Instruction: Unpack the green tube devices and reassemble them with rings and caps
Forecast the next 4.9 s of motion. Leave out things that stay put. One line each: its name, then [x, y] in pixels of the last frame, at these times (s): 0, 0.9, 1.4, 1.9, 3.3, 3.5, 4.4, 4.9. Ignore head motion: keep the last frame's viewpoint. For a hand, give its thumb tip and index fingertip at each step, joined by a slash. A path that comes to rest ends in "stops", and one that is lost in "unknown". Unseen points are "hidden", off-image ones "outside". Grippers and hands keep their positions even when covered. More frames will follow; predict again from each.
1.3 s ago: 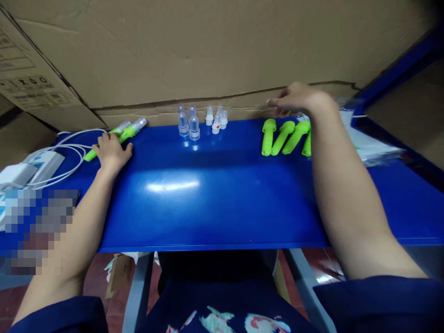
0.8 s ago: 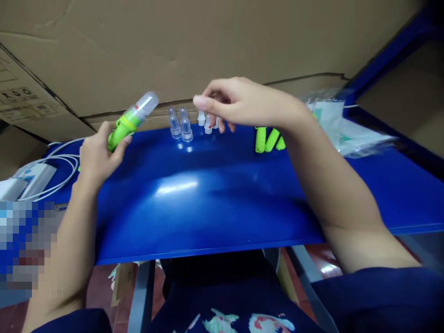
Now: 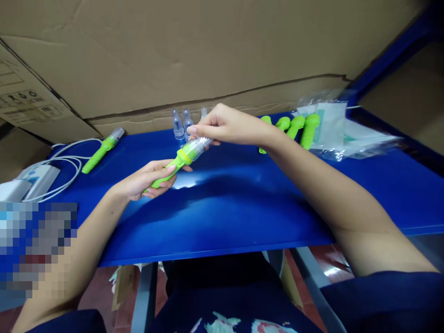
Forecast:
green tube body: [172, 168] [175, 160] [172, 156] [151, 149] [143, 143] [145, 144] stops
clear dome cap: [199, 146] [198, 140] [201, 149] [192, 159] [215, 135] [230, 126] [238, 97] [206, 120]
small white LED insert: [195, 150] [194, 145] [195, 150] [188, 159] [208, 136] [222, 128] stops
yellow rubber ring: [185, 156] [185, 151] [185, 152] [176, 155] [160, 146] [162, 147] stops
left hand: [183, 166]/[188, 171] [189, 164]/[180, 169] [172, 159]/[173, 149] [158, 140]/[149, 130] [141, 139]/[148, 130] [143, 141]/[150, 133] [145, 145]/[151, 136] [146, 147]/[154, 137]
right hand: [186, 131]/[205, 145] [197, 139]/[197, 136] [201, 161]/[199, 157] [197, 173]/[196, 168] [208, 149]/[209, 145] [221, 135]/[230, 131] [226, 105]/[232, 105] [199, 126]/[205, 119]

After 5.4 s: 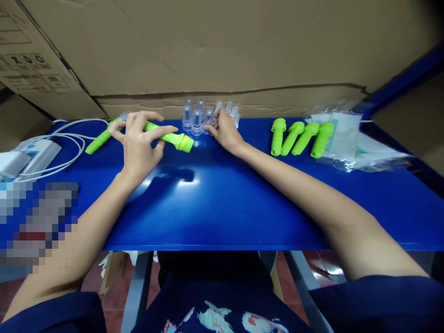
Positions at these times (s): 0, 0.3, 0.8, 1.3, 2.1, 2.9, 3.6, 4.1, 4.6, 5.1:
green tube body: [166, 136] [171, 128] [231, 139] [266, 141] [262, 138] stops
green tube body: [101, 140] [101, 140] [115, 127] [116, 133] [185, 160] [173, 138] [167, 135] [159, 127] [153, 125] [142, 132]
clear dome cap: [123, 117] [123, 117] [126, 117] [130, 121] [215, 151] [207, 157] [212, 158] [215, 160] [230, 137] [238, 124]
small white LED insert: [124, 120] [124, 120] [126, 122] [128, 123] [212, 151] [204, 155] [208, 156] [202, 151] [223, 130] [220, 128]
yellow rubber ring: hidden hidden hidden hidden [200, 153] hidden hidden [187, 136] [182, 128] [185, 129]
yellow rubber ring: [183, 142] [179, 118] [238, 120] hidden hidden hidden hidden hidden hidden hidden
left hand: [162, 137]/[175, 129] [175, 139]/[172, 127] [134, 125]/[123, 115] [126, 133]/[116, 128] [192, 155]/[189, 159] [185, 144]/[196, 143] [182, 141]/[187, 143] [175, 129]/[182, 140] [171, 122]/[172, 124] [171, 124]/[174, 123]
right hand: [202, 128]/[206, 116] [189, 133]/[192, 114] [225, 129]/[230, 121] [254, 129]/[270, 109] [205, 147]/[210, 152] [207, 168]/[205, 157] [208, 170]/[205, 149] [211, 167]/[201, 147] [224, 148]/[229, 134] [229, 130]/[236, 121]

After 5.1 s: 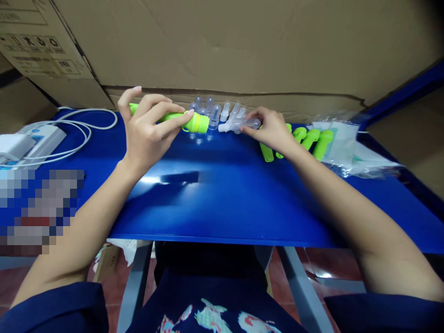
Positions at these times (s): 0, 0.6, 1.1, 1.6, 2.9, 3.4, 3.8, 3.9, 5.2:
green tube body: [171, 117] [169, 118] [167, 117] [168, 117] [234, 161] [256, 136] [252, 143] [249, 146] [227, 151]
green tube body: [282, 143] [282, 143] [282, 143] [282, 143] [282, 143] [282, 143] [273, 138] [275, 137] [277, 137]
green tube body: [298, 135] [298, 135] [298, 135] [298, 135] [298, 135] [298, 135] [285, 138] stops
green tube body: [310, 140] [310, 140] [310, 140] [310, 140] [310, 140] [303, 144] [293, 139] [296, 140] [329, 139]
green tube body: [323, 144] [323, 144] [323, 144] [323, 144] hidden [322, 149] [306, 136] [307, 141] [321, 134]
clear dome cap: [246, 124] [234, 109] [215, 128] [209, 118] [204, 118] stops
small white LED insert: [227, 128] [220, 121] stops
yellow rubber ring: [198, 123] [191, 122] [190, 119] [193, 119] [264, 142] hidden hidden hidden [239, 151]
left hand: [187, 117]/[187, 117] [184, 118]/[190, 117] [182, 116]/[187, 113] [179, 119]/[184, 115] [243, 153]/[228, 160] [263, 129]/[253, 138] [261, 134]/[253, 141] [260, 136]/[252, 141] [219, 153]/[217, 148]
right hand: [236, 130]/[243, 122] [229, 114]/[230, 105] [215, 134]/[213, 121] [206, 125]/[204, 109] [330, 141]/[324, 129] [307, 127]/[322, 127] [291, 128]/[297, 122] [279, 127]/[280, 119] [228, 157]/[217, 146]

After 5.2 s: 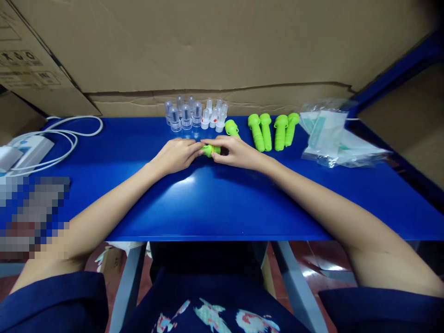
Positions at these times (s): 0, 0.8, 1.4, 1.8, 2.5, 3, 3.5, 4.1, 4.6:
green tube body: [232, 130] [232, 130] [232, 130] [237, 140] [259, 115] [226, 139] [215, 148] [210, 143] [210, 144]
green tube body: [208, 150] [202, 139] [188, 122] [211, 136] [245, 120] [245, 123] stops
yellow rubber ring: [210, 150] [209, 140] [225, 127] [222, 143] stops
yellow rubber ring: hidden hidden hidden hidden hidden [212, 133] [205, 149] [200, 138] [195, 137]
left hand: [202, 151]/[201, 147] [200, 143]/[197, 138] [186, 127]/[183, 127] [208, 145]/[208, 134] [245, 125]/[243, 125] [221, 141]/[219, 119] [202, 156]/[207, 142] [194, 142]/[193, 144] [190, 138]/[189, 144]
right hand: [210, 155]/[200, 145] [213, 140]/[216, 142] [222, 135]/[227, 136] [228, 134]/[235, 124] [247, 110]/[256, 97] [220, 145]/[218, 138] [216, 151]/[211, 150] [208, 148]/[209, 152] [205, 148]/[208, 154]

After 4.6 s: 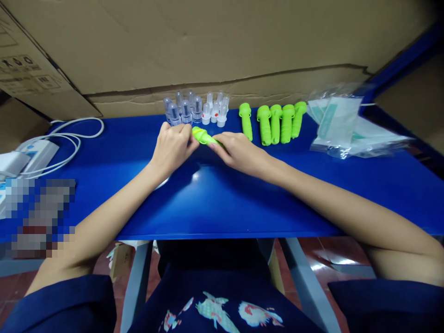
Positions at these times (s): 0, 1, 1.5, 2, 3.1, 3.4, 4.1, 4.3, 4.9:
green tube body: [210, 141] [250, 111] [250, 120] [242, 118] stops
green tube body: [265, 125] [265, 125] [265, 125] [263, 120] [210, 146] [208, 143] [209, 143] [209, 138] [211, 129]
yellow rubber ring: hidden hidden hidden hidden [202, 145] [198, 139] [198, 137] [195, 134] [194, 135]
left hand: [190, 135]/[190, 141] [189, 146]/[188, 151] [195, 146]/[193, 150] [192, 144]/[192, 147] [199, 152]/[205, 138] [194, 146]/[196, 132] [193, 139]/[191, 144] [189, 135]/[189, 141] [189, 136]/[188, 143]
right hand: [207, 145]/[210, 150] [242, 110]/[244, 114] [247, 111]/[256, 111] [251, 116]/[265, 104] [212, 147]/[211, 142] [209, 149]/[214, 145] [207, 149]/[214, 149] [207, 146]/[214, 144] [214, 134]/[215, 132]

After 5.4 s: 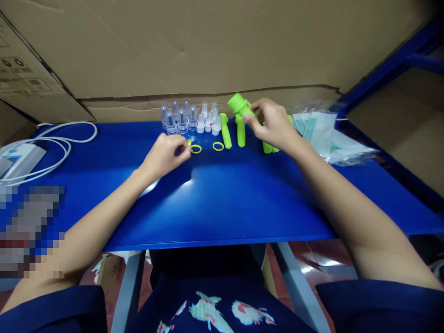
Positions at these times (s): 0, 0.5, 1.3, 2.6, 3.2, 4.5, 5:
green tube body: [248, 114] [251, 133] stops
green tube body: [267, 146] [267, 135] [206, 153] [205, 157] [204, 157] [203, 158] [204, 151]
yellow rubber ring: [189, 143] [191, 151] [187, 153] hidden hidden hidden hidden
yellow rubber ring: hidden hidden [202, 152] [199, 156] [197, 155] [193, 152] [196, 145]
left hand: [183, 146]/[179, 154] [191, 150]/[189, 155] [205, 164]/[206, 139] [195, 162]/[201, 154] [191, 160]/[199, 154] [191, 158]/[187, 157] [191, 148]/[189, 151]
right hand: [244, 119]/[245, 116] [257, 119]/[263, 119] [214, 152]/[207, 148] [210, 159]/[209, 156] [206, 160]/[207, 157] [204, 164]/[205, 161] [205, 158]/[207, 154]

